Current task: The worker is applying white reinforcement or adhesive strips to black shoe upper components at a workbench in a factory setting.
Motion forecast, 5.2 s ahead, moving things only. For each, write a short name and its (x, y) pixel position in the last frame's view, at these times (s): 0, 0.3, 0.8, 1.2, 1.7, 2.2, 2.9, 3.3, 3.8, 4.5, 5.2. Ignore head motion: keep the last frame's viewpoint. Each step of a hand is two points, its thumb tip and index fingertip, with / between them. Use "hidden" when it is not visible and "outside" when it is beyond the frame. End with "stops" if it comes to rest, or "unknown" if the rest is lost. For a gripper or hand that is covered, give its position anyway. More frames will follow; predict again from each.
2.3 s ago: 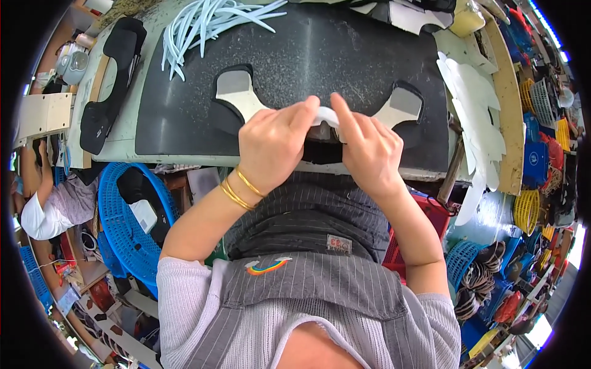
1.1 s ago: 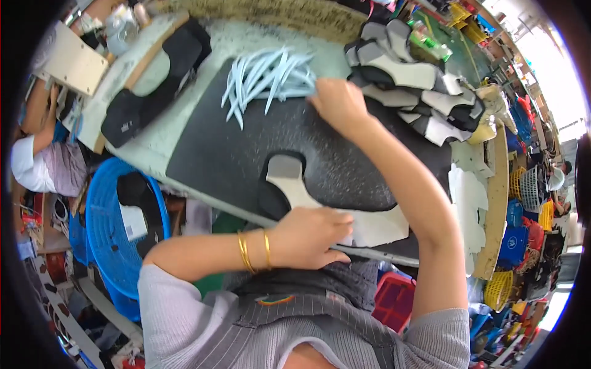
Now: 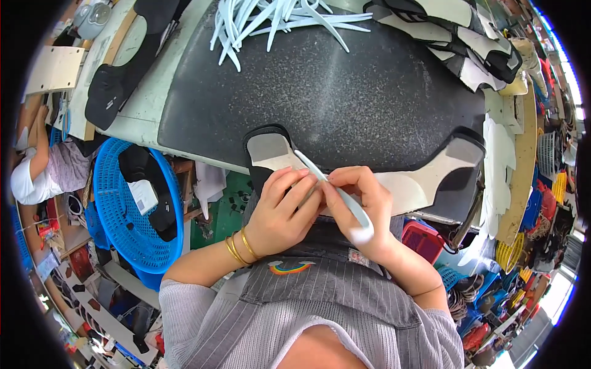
black shoe upper with white lining: (356, 196) (351, 195) (349, 196) (353, 196) (360, 193) (363, 195) (355, 203) (348, 201) (364, 186) (371, 177) (362, 186)
pale blue foam strip: (353, 205) (349, 206) (368, 182) (358, 174) (362, 175) (366, 173) (360, 179) (355, 181) (371, 169) (320, 133) hidden
left hand: (315, 207)/(319, 187) (311, 205)/(308, 181) (320, 215)/(322, 179) (349, 228)/(345, 190) (376, 244)/(374, 183) (398, 237)/(394, 184) (401, 236)/(405, 181) (391, 226)/(403, 181) (360, 209)/(377, 194) (357, 198)/(384, 178) (342, 179)/(349, 163)
right hand: (323, 187)/(334, 180) (323, 190)/(335, 183) (365, 191)/(371, 183) (366, 179)/(373, 172) (399, 184)/(404, 175) (414, 181)/(416, 174) (422, 163)/(425, 156) (423, 160)/(426, 154) (459, 169)/(463, 169) (380, 167)/(376, 154) (383, 202)/(376, 173)

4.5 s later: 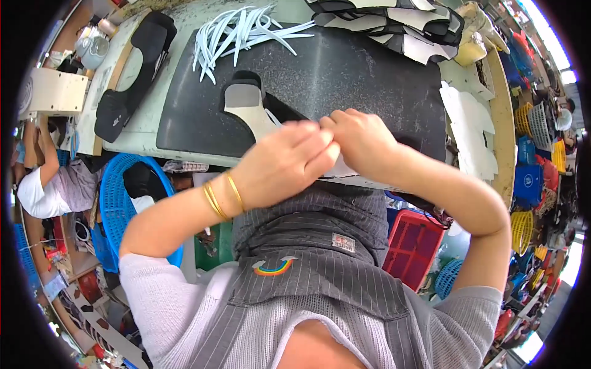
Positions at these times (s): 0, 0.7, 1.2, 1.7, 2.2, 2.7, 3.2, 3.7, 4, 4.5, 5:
black shoe upper with white lining: (328, 152) (321, 162) (320, 156) (322, 161) (320, 161) (329, 161) (344, 170) (340, 172) (328, 159) stops
pale blue foam strip: (277, 122) hidden hidden hidden hidden hidden hidden hidden (368, 153) (372, 152) (375, 151)
left hand: (314, 169)/(332, 146) (302, 158)/(306, 144) (296, 157)/(310, 133) (301, 159)/(312, 144) (301, 157)/(309, 145) (311, 182)/(322, 161) (338, 194)/(343, 165) (328, 192)/(355, 160) (359, 155)/(350, 154) (371, 151)/(359, 149) (368, 148)/(355, 149)
right hand: (339, 147)/(333, 135) (346, 175)/(333, 149) (343, 168)/(334, 143) (345, 179)/(335, 151) (344, 172)/(332, 154) (350, 178)/(339, 155) (375, 188)/(367, 166) (382, 212)/(386, 211) (359, 191)/(369, 161) (379, 175)/(387, 160) (382, 153)/(385, 151)

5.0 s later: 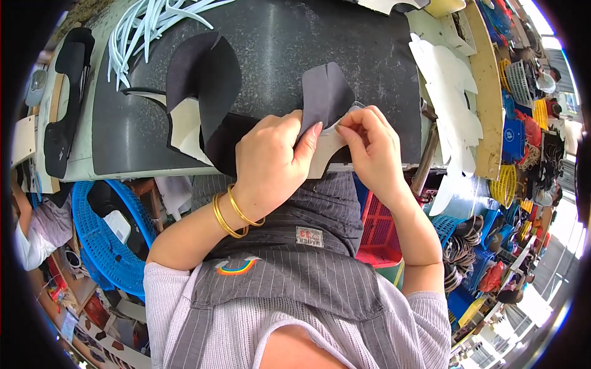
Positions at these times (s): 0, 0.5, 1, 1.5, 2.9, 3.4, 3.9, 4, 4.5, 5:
black shoe upper with white lining: (268, 148) (263, 145) (274, 151) (283, 159) (275, 156) (269, 156) (274, 144) (267, 144) (264, 145) (254, 150)
left hand: (318, 128)/(302, 130) (314, 156)/(323, 138) (320, 169)/(332, 145) (331, 170)/(339, 150) (298, 176)/(309, 155) (258, 187)/(281, 173) (193, 180)/(197, 156) (205, 169)/(206, 144) (201, 162)/(200, 137) (198, 156)/(198, 133)
right hand: (339, 129)/(343, 126) (347, 116)/(353, 96) (349, 122)/(356, 129) (348, 120)/(353, 116) (345, 176)/(326, 147) (332, 203)/(312, 158) (237, 198)/(239, 147) (231, 175)/(236, 140) (250, 174)/(240, 155) (221, 138)/(223, 128)

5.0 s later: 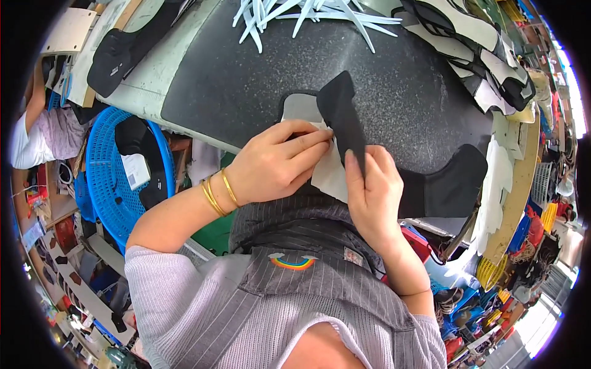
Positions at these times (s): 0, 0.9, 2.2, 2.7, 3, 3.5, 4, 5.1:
black shoe upper with white lining: (374, 184) (367, 183) (362, 180) (369, 183) (374, 189) (375, 182) (376, 185) (373, 178)
left hand: (308, 160)/(326, 142) (335, 111)/(310, 110) (316, 125)/(316, 113) (315, 105)/(319, 75) (309, 109)/(314, 78) (307, 92)/(298, 66) (297, 98)/(289, 74) (307, 193)/(340, 154)
right hand: (347, 159)/(350, 149) (311, 170)/(318, 130) (298, 177)/(316, 132) (301, 179)/(314, 131) (305, 178)/(319, 124) (317, 186)/(315, 128) (309, 177)/(311, 122) (353, 211)/(348, 186)

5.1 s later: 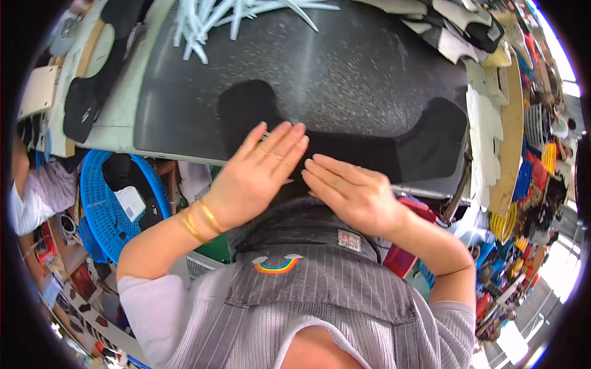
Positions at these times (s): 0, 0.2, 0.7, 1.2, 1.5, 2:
black shoe upper with white lining: (344, 157) (339, 157) (336, 157) (339, 158) (330, 157) (335, 144)
left hand: (283, 186)/(303, 141) (307, 180)/(330, 151) (330, 184)/(359, 160) (331, 189)/(348, 176) (322, 186)/(351, 176) (286, 147)/(307, 77)
right hand: (332, 194)/(320, 171) (353, 195)/(347, 176) (366, 200)/(363, 191) (374, 199)/(396, 151) (357, 210)/(378, 166) (359, 186)/(346, 164)

